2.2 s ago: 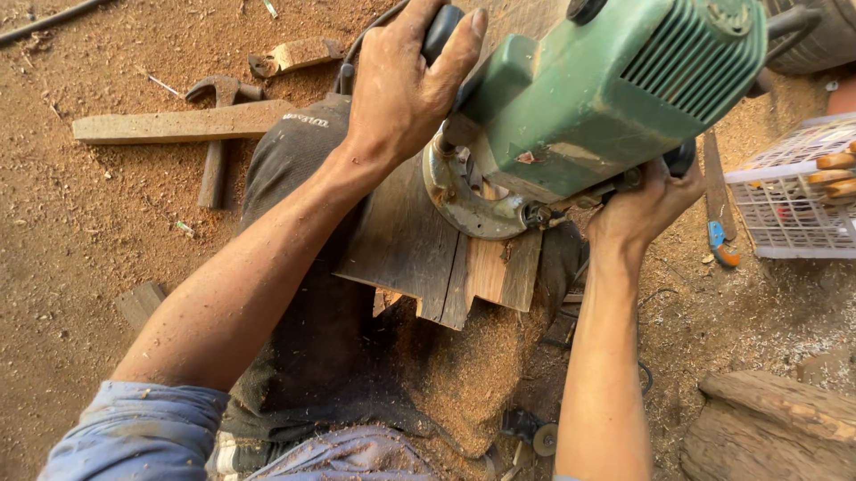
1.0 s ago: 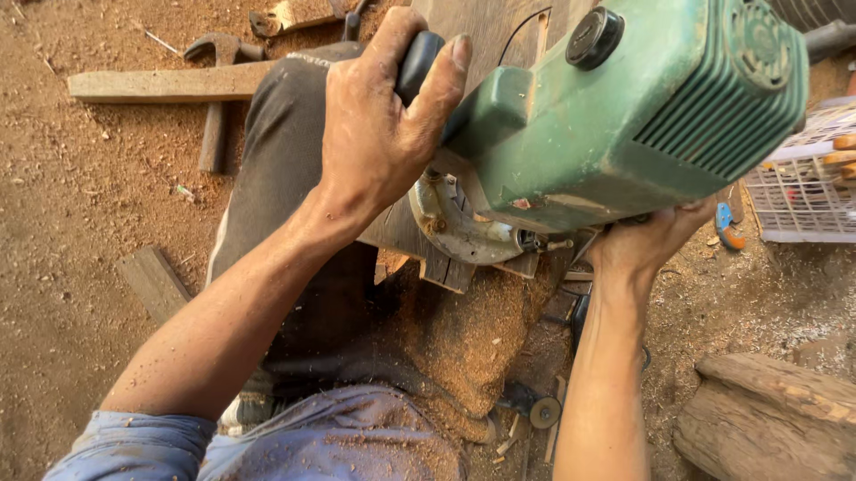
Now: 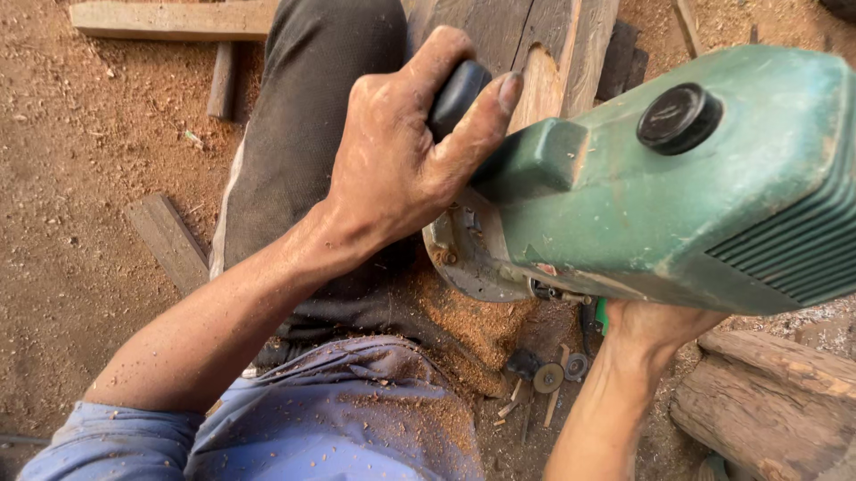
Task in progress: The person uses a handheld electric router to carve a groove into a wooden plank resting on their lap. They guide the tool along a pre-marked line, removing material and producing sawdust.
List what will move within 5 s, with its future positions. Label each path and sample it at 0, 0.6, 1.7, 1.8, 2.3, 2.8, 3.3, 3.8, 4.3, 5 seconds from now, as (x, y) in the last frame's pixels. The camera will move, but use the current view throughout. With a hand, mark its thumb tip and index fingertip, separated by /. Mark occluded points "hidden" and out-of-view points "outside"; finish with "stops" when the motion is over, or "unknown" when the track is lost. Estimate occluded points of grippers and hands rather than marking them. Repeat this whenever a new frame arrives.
green electric router: (649, 203) (656, 238) (660, 165) (656, 156) (665, 200) (652, 222) (642, 229) (648, 190) (649, 143) (650, 234)
left hand: (510, 91)/(472, 91) (533, 100)/(493, 91) (511, 58)/(483, 59) (509, 54)/(490, 35) (516, 79)/(485, 85) (525, 92)/(495, 85) (524, 103)/(503, 89) (505, 63)/(495, 67) (518, 30)/(496, 52) (524, 103)/(494, 95)
right hand: (696, 236)/(724, 216) (707, 301)/(734, 272) (700, 207)/(706, 193) (702, 189)/(703, 183) (697, 261)/(696, 259) (684, 298)/(707, 288) (677, 314)/(707, 304) (682, 260)/(688, 248) (723, 206)/(725, 197) (677, 300)/(687, 298)

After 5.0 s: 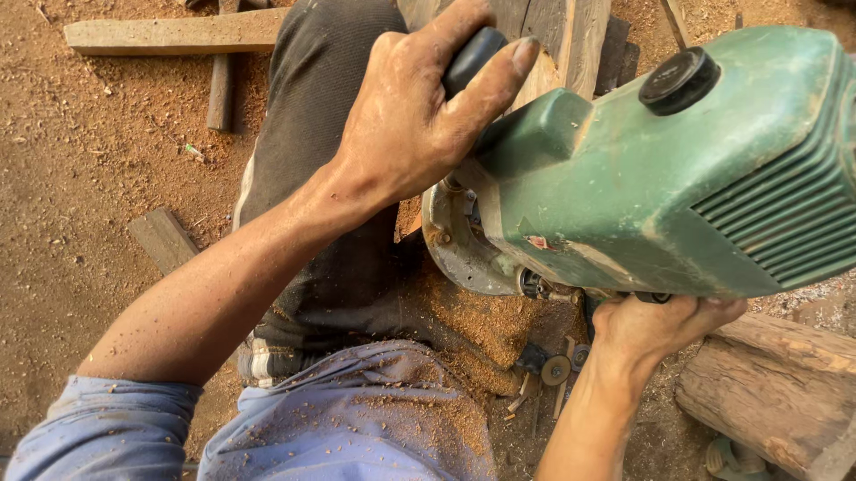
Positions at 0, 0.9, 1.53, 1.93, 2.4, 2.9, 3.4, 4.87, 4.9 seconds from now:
green electric router: (655, 184) (640, 200) (647, 166) (638, 151) (636, 136) (640, 122) (643, 117) (653, 110) (653, 110)
left hand: (527, 52)/(496, 53) (515, 69)/(512, 56) (515, 46)/(494, 58) (500, 35)/(486, 60) unknown
right hand: (685, 256)/(694, 254) (679, 284)/(683, 271) (676, 253)/(686, 244) (686, 231)/(687, 227) (708, 215)/(714, 201) (725, 187)/(733, 179) (727, 166)/(755, 147) (709, 177)/(761, 154) (709, 178)/(767, 156)

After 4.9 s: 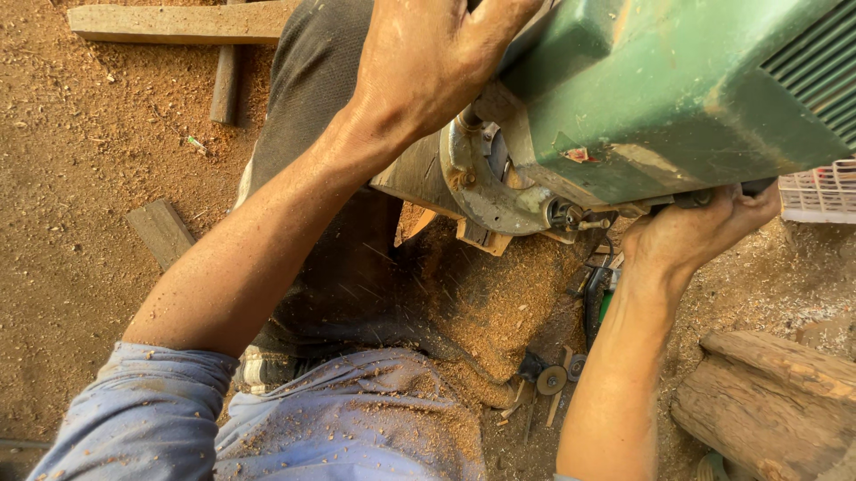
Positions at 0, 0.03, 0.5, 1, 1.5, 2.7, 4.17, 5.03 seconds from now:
green electric router: (662, 104) (662, 104) (664, 109) (666, 111) (663, 112) (671, 131) (658, 148) (657, 132)
right hand: (716, 168)/(765, 149) (716, 170)/(771, 151) (718, 177)/(762, 161) (720, 184)/(749, 176) (727, 182)/(746, 172) (719, 189)/(742, 168) (733, 228)/(735, 199) (732, 223)/(753, 207)

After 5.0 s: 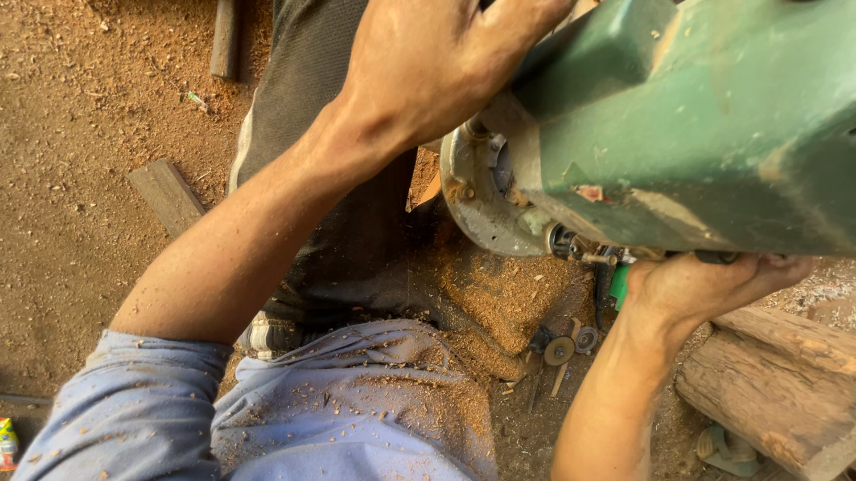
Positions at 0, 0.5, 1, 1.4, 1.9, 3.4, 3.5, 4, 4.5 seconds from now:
green electric router: (689, 131) (688, 107) (694, 125) (695, 145) (701, 85) (736, 44) (734, 44) (738, 34) (728, 50)
left hand: outside/(509, 23) outside/(517, 1) outside outside outside outside outside outside outside
right hand: (764, 231)/(791, 211) (776, 180)/(808, 153) (760, 213)/(808, 190) (759, 209)/(759, 189) (728, 164)/(732, 162) (788, 96)/(806, 86) (788, 95)/(808, 81) (788, 93)/(826, 61) (785, 102)/(805, 90)

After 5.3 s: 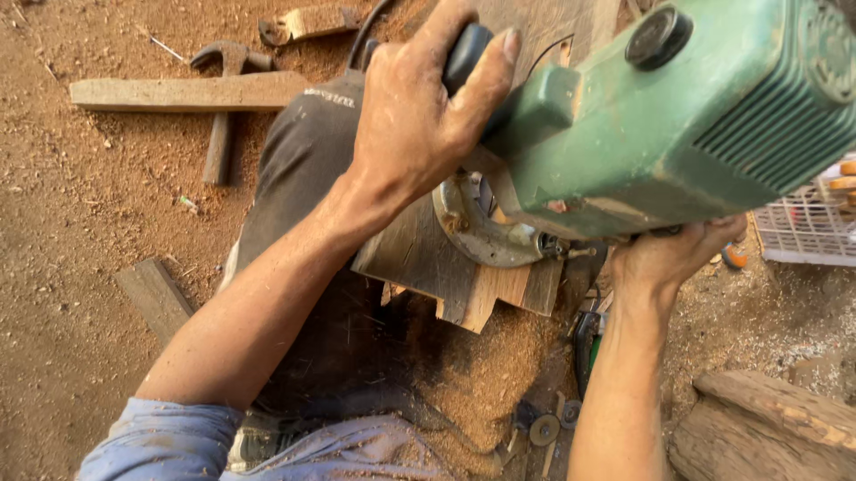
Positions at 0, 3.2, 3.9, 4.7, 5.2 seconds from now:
left hand: (513, 39)/(495, 42) (524, 55)/(502, 65) (514, 54)/(483, 82) (496, 39)/(487, 62) (518, 19)/(500, 25)
right hand: (694, 182)/(694, 178) (717, 209)/(754, 189) (711, 199)/(744, 176) (708, 178)/(723, 159) (694, 185)/(707, 165)

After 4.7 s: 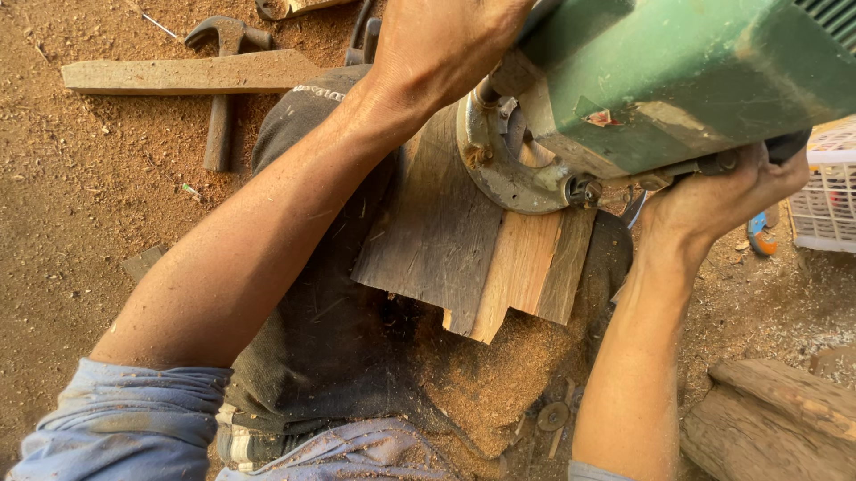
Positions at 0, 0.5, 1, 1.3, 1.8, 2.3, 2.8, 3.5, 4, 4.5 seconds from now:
green electric router: (669, 77) (695, 68) (684, 78) (675, 77) (686, 81) (680, 65) (684, 59) (695, 49) (693, 44) (708, 45)
left hand: outside/(509, 4) outside outside outside outside outside outside outside outside outside
right hand: (745, 129)/(762, 108) (731, 134)/(746, 111) (738, 132)/(743, 120) (722, 138)/(713, 138) (735, 138)/(733, 131) (733, 128)/(728, 141) (742, 119)/(737, 131) (772, 102)/(762, 121) (769, 98)/(762, 111) (766, 94)/(762, 105)

